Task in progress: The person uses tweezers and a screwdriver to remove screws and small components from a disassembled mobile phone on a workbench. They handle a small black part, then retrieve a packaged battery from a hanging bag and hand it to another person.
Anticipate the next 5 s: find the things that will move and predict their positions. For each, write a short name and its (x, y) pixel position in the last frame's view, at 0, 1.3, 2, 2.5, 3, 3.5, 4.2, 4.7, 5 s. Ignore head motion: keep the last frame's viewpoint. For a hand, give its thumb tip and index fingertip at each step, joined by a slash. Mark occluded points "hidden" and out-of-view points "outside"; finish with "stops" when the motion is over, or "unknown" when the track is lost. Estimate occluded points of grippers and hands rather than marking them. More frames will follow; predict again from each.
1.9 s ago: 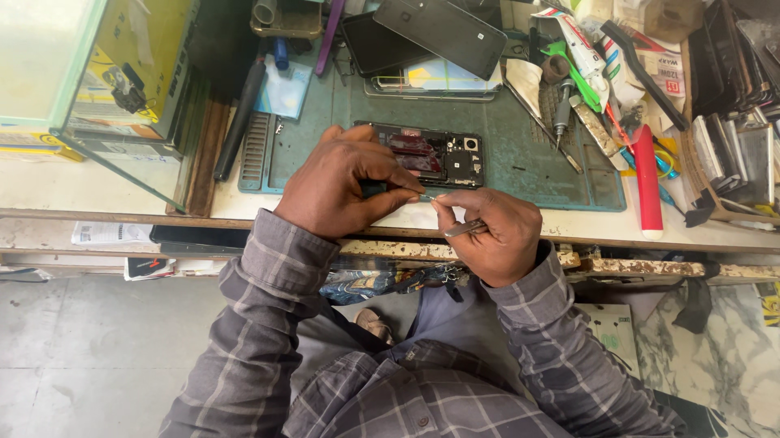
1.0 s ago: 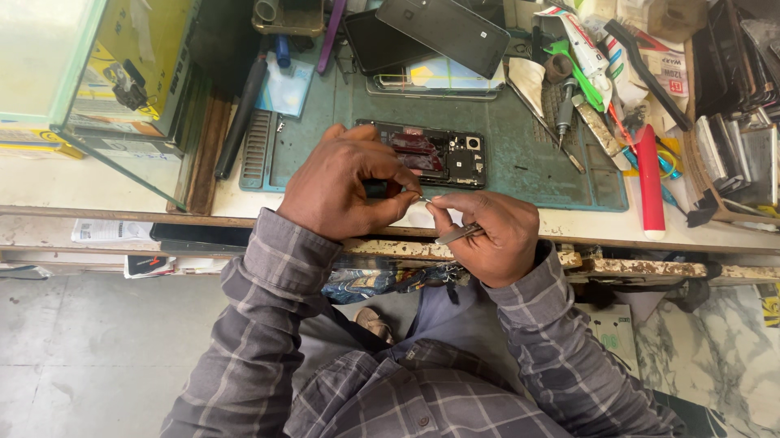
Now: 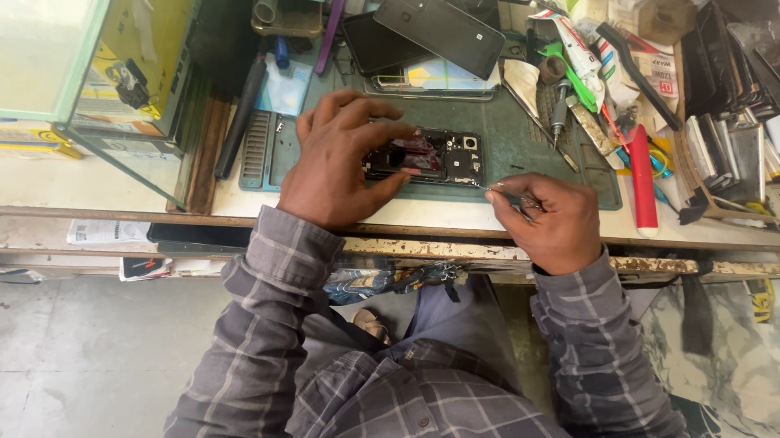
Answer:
disassembled black phone: (417, 155) (414, 154) (426, 146) (436, 136) (430, 135) (414, 134) (404, 134) (371, 140) (371, 140)
metal tweezers: (517, 202) (518, 173) (521, 175) (530, 169) (528, 164) (518, 154) (539, 159) (570, 145) (569, 141)
tiny thin phone component: (483, 189) (483, 197) (486, 204) (491, 197) (483, 192) (479, 192) (463, 201) stops
left hand: (408, 179)/(411, 131) (406, 186)/(395, 114) (418, 162)/(403, 108) (428, 147)/(410, 106) (426, 150)/(414, 97) (413, 159)/(408, 97) (401, 157)/(388, 93) (385, 172)/(372, 109) (412, 203)/(414, 165)
right hand: (493, 194)/(500, 185) (490, 197)/(494, 192) (492, 199)/(496, 194) (498, 191)/(503, 188) (496, 186)/(501, 184) (489, 183)/(494, 175) (515, 168)/(515, 154) (565, 155)/(571, 132) (565, 150)/(573, 125)

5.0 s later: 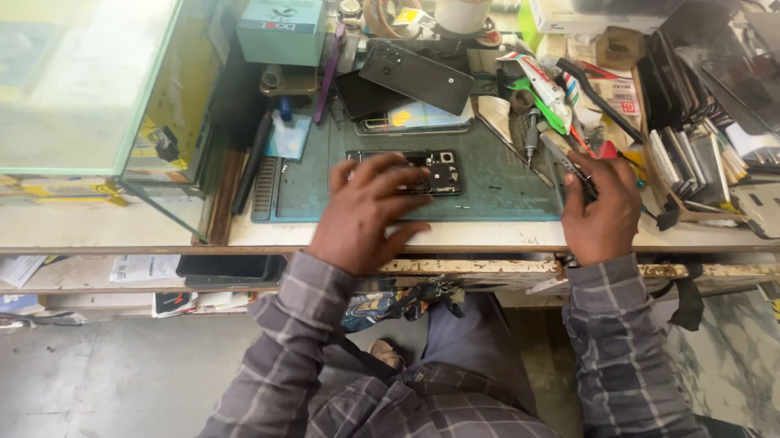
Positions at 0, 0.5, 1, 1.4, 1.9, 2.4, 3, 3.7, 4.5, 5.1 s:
metal tweezers: (575, 172) (557, 156) (549, 150) (546, 143) (545, 143) (536, 134) hidden hidden hidden hidden
left hand: (427, 227)/(428, 195) (455, 243)/(451, 202) (455, 245)/(443, 204) (458, 250)/(443, 199) (455, 240)/(432, 186) (436, 210)/(422, 182) outside outside outside outside
right hand: (572, 180)/(576, 157) (562, 168)/(565, 146) (557, 164)/(557, 141) (556, 158)/(548, 135) (547, 147)/(543, 133) (549, 140)/(546, 130) (370, 333)/(360, 333) outside outside outside

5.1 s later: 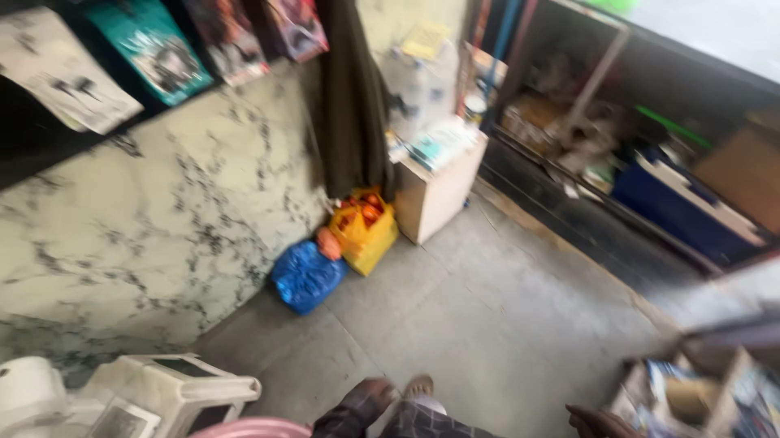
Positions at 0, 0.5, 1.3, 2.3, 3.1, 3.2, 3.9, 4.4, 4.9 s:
dark olive zippered jacket: (353, 107) (353, 107) (361, 57) (386, 60) (370, 35) (370, 34) (375, 36) (375, 39) (373, 33)
left hand: (408, 388)/(402, 381) (420, 203)/(412, 194) (405, 91)/(392, 88) (370, 53)/(344, 38) (336, 13)/outside (333, 11)/outside outside outside outside
right hand: (565, 402)/(565, 391) (537, 282)/(532, 273) (446, 83)/(447, 69) (411, 63)/(409, 65) outside outside outside outside outside

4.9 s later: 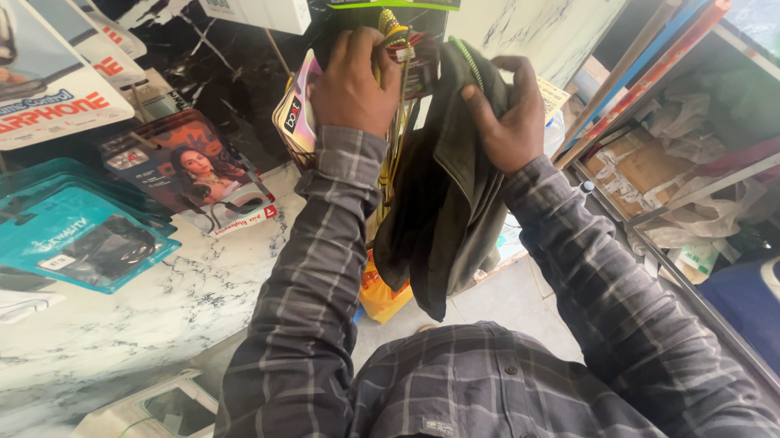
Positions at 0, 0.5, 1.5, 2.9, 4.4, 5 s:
dark olive zippered jacket: (448, 183) (442, 185) (449, 181) (453, 159) (692, 258) hidden
red and black battery packet: (409, 67) (399, 63) (402, 92) (376, 152) outside outside
bunch of pink earphone packs: (305, 112) (306, 113) (302, 127) (301, 118) hidden hidden
left hand: (388, 53)/(377, 43) (382, 52)/(379, 44) (391, 65)/(374, 67) (344, 126)/(341, 132) outside outside
right hand: (470, 91)/(491, 63) (413, 67)/(432, 41) (438, 58)/(430, 64) (490, 18)/(494, 14) outside outside

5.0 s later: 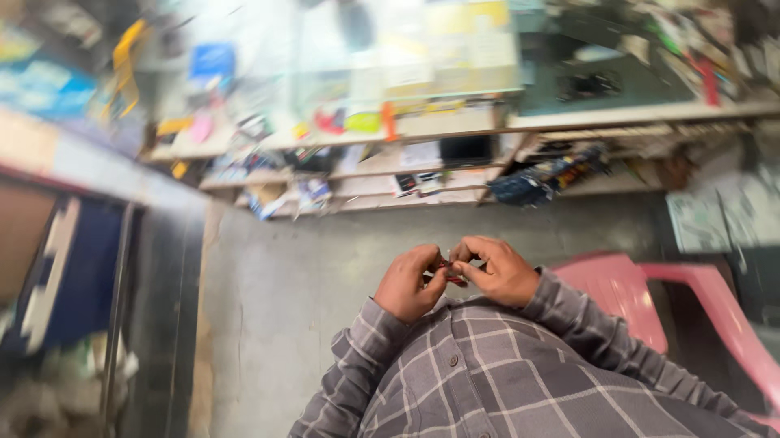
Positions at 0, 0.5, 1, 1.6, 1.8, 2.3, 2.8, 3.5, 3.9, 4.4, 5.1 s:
red and black battery packet: (448, 268) (446, 246) (620, 327) (544, 274) (553, 239) (470, 192) (408, 163) (376, 159) stops
small black phone battery: hidden hidden hidden hidden (533, 295) (573, 311) (543, 286) (528, 275) (535, 273) (522, 277) (511, 349)
left hand: (444, 270)/(435, 269) (437, 270)/(456, 214) (592, 349)/(673, 279) (526, 300)/(569, 290) (546, 257)/(567, 244) (483, 217)/(473, 183) (416, 180)/(399, 142) (367, 118)/(358, 112) (351, 98)/(350, 112) (347, 115)/(335, 127) (319, 87)/(315, 83)
right hand: (452, 269)/(460, 269) (454, 250)/(454, 245) (631, 369)/(637, 354) (532, 308)/(531, 291) (538, 315)/(540, 307) (582, 333)/(599, 333) (548, 290)/(558, 286) (539, 278)/(545, 273) (543, 273)/(548, 267) (528, 276)/(533, 269) (513, 346)/(517, 338)

